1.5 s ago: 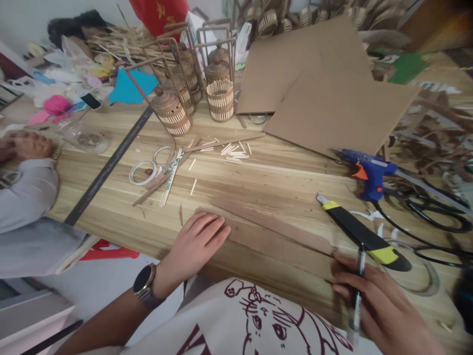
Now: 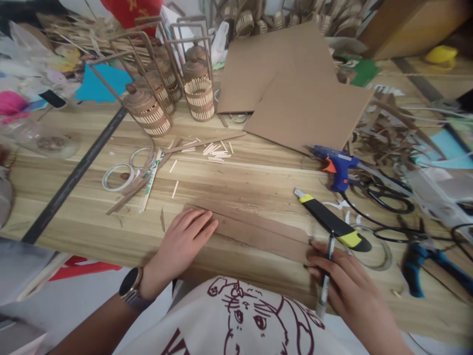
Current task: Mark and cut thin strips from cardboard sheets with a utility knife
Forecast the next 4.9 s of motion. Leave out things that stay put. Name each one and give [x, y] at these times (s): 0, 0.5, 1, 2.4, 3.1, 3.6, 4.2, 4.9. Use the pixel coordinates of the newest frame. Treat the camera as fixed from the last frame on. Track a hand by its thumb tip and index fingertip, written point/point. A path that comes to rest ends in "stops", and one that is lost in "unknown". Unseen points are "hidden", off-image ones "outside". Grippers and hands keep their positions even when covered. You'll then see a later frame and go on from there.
black and clear pen: [326, 274] [325, 276] [325, 273] [325, 273] [325, 275] [348, 296] [344, 292] [290, 177]
wide cardboard strip: [251, 234] [247, 231] [252, 232] [248, 230] [251, 230] [259, 248] [258, 246] [244, 160]
left hand: [205, 230]/[215, 222] [203, 228]/[216, 221] [206, 226]/[217, 219] [205, 226]/[217, 218] [205, 227]/[218, 220] [202, 240]/[218, 235] [204, 234]/[216, 230] [244, 226]/[250, 216]
right hand: [316, 272]/[307, 261] [317, 267]/[307, 260] [315, 266]/[307, 258] [314, 267]/[307, 259] [315, 265]/[306, 257] [334, 276]/[320, 270] [331, 274]/[318, 265] [293, 169]/[290, 164]

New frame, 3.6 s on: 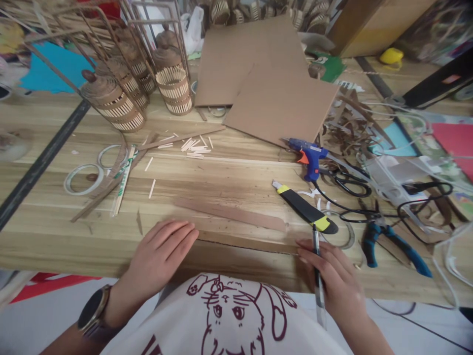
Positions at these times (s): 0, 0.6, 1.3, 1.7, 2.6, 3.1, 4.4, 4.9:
black and clear pen: [318, 274] [315, 272] [268, 169] [244, 165] stops
black and yellow utility knife: [304, 207] [304, 207] [304, 207] [293, 197] [245, 219] [239, 215] [234, 213] [241, 216]
wide cardboard strip: [240, 241] [239, 238] [223, 155] stops
narrow tapered cardboard strip: [231, 213] [231, 213] [237, 217] [231, 220] [218, 210] stops
left hand: [182, 239]/[199, 232] [184, 233]/[196, 227] [226, 220]/[232, 210] [218, 218]/[227, 214] [227, 187]/[228, 164] stops
right hand: [307, 258]/[295, 254] [305, 256]/[294, 250] [271, 162]/[268, 157] [286, 199]/[290, 187] [248, 224]/[249, 227] [243, 221]/[247, 225] [259, 220]/[247, 223] [264, 226]/[255, 228]

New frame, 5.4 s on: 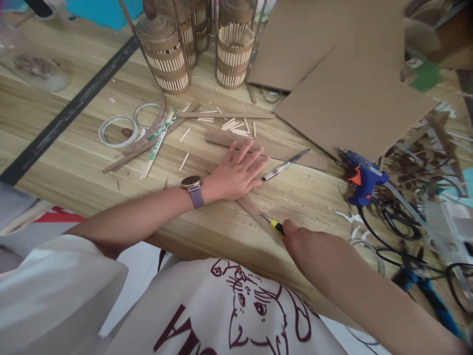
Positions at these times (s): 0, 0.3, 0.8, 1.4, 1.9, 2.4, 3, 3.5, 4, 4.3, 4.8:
black and yellow utility knife: [278, 226] [277, 227] [287, 235] [296, 245] [297, 245] [306, 256] [311, 263] [334, 267] [267, 219] stops
narrow tapered cardboard strip: [247, 204] [246, 204] [247, 204] [249, 206] [252, 210] [256, 215] [255, 215] [258, 215] [247, 208] stops
right hand: [306, 246]/[288, 242] [307, 248]/[289, 243] [319, 257]/[302, 254] [318, 261]/[308, 261] [327, 263]/[313, 263] [323, 270]/[321, 272] [318, 270]/[318, 269] [332, 273]/[331, 270] [272, 229]/[274, 229] stops

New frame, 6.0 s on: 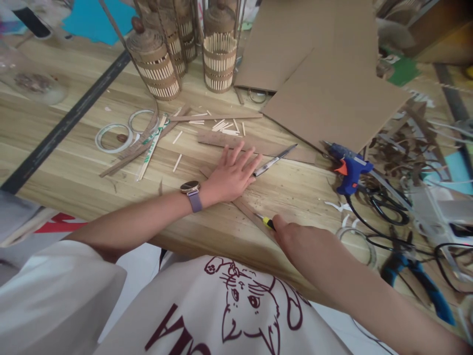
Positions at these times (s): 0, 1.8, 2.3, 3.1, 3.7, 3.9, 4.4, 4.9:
black and yellow utility knife: [269, 223] [306, 259] [268, 224] [261, 215] [261, 215] [261, 214] [257, 210] [287, 238]
right hand: [291, 239]/[278, 235] [321, 269]/[313, 260] [272, 233]/[273, 233] [263, 223]/[267, 224] [263, 223]/[265, 224] [262, 223]/[266, 224] [271, 221]/[266, 221] [310, 256]/[298, 252]

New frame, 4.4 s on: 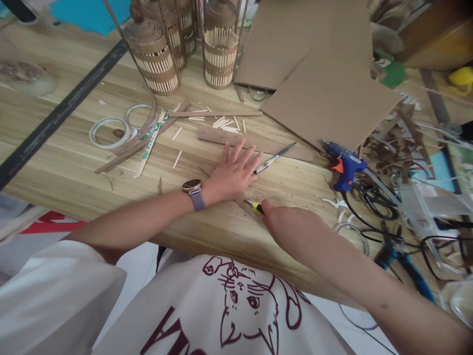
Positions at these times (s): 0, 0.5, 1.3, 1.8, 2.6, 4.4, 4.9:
black and yellow utility knife: [258, 207] [287, 234] [323, 255] [347, 242] [295, 210] [263, 201] [266, 204]
narrow tapered cardboard strip: [242, 203] [242, 201] [249, 208] [291, 181] [252, 194] [244, 190] [244, 190]
left hand: [254, 177]/[261, 155] [254, 175]/[260, 154] [263, 190]/[267, 176] [289, 180]/[288, 179] [213, 157]/[208, 170] [257, 163]/[258, 141] [256, 163]/[257, 142]
right hand: [272, 218]/[266, 218] [308, 250]/[296, 248] [320, 260]/[317, 258] [333, 237]/[333, 243] [291, 216]/[290, 213] [269, 210]/[272, 211] [273, 213]/[275, 213]

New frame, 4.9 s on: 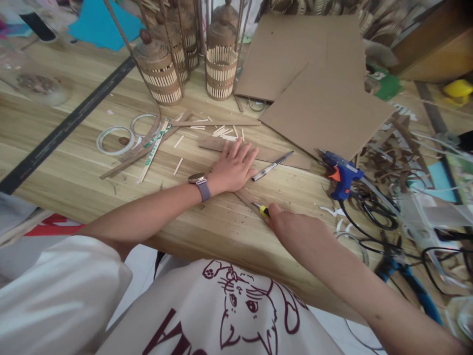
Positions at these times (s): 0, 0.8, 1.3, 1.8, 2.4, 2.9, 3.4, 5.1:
black and yellow utility knife: [265, 211] [284, 229] [293, 238] [303, 251] [307, 255] [321, 260] [320, 242] [267, 214]
right hand: [271, 220]/[273, 220] [315, 247]/[299, 244] [327, 257]/[307, 252] [319, 264]/[315, 259] [314, 262]/[306, 246] [319, 263]/[318, 261] [317, 251]/[321, 253] [285, 225]/[280, 226]

